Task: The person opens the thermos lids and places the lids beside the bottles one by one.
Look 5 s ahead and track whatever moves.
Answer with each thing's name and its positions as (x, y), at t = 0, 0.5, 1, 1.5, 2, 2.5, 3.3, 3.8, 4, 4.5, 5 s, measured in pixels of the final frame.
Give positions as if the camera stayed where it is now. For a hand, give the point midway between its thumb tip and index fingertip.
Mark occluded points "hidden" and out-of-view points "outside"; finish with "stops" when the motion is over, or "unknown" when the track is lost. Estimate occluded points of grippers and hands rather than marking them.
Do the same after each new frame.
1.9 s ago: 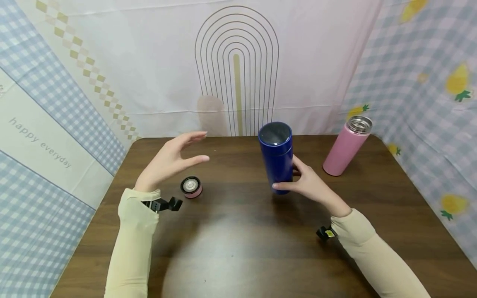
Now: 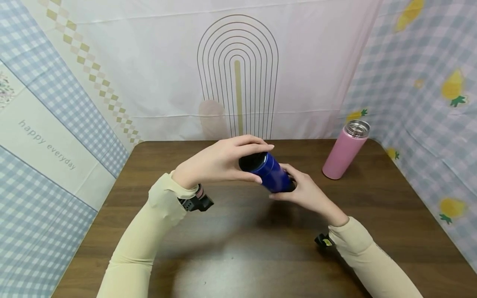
blue thermos bottle: (277, 179) (276, 169) (277, 172) (277, 177) (281, 175) (280, 178) stops
blue thermos lid: (256, 163) (252, 147) (255, 155) (252, 163) (252, 161) (253, 168) (249, 162) (249, 169) stops
left hand: (267, 167) (265, 145) (259, 156) (259, 165) (259, 163) (256, 166) (253, 166) (252, 169) (254, 169) (256, 169) (251, 172)

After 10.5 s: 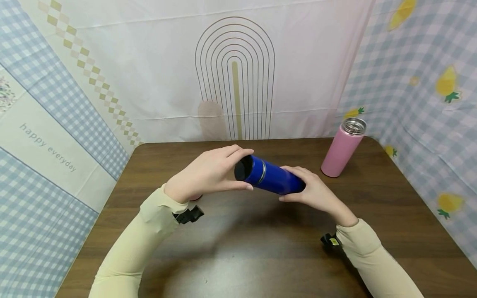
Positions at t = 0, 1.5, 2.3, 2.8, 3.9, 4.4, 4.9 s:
blue thermos bottle: (281, 180) (281, 180) (279, 179) (278, 178) (297, 166) stops
blue thermos lid: (249, 169) (247, 169) (244, 164) (240, 164) (194, 155) (181, 164) (180, 170)
left hand: (253, 170) (254, 170) (248, 169) (241, 164) (197, 153) (183, 162) (183, 168)
right hand: (281, 182) (281, 182) (280, 182) (280, 180) (300, 173) stops

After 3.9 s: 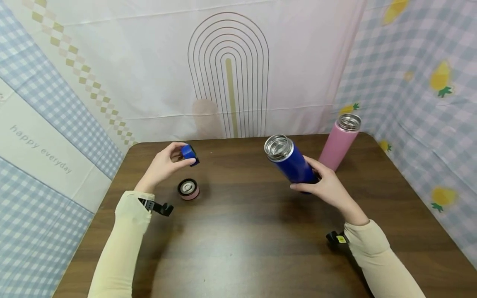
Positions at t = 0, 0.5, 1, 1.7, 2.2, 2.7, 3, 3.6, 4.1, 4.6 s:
blue thermos bottle: (293, 163) (293, 163) (295, 162) (294, 163) (296, 163) (297, 163) (300, 160) (314, 152) stops
blue thermos lid: (189, 154) (176, 164) (176, 170) (168, 175) (163, 181) stops
left hand: (193, 152) (179, 161) (179, 167) (168, 171) (165, 181) (166, 184) (165, 183) (168, 175) (191, 180) (222, 199)
right hand: (296, 170) (297, 170) (298, 170) (298, 169) (299, 169) (300, 169) (302, 167) (311, 155) (315, 155) (315, 157)

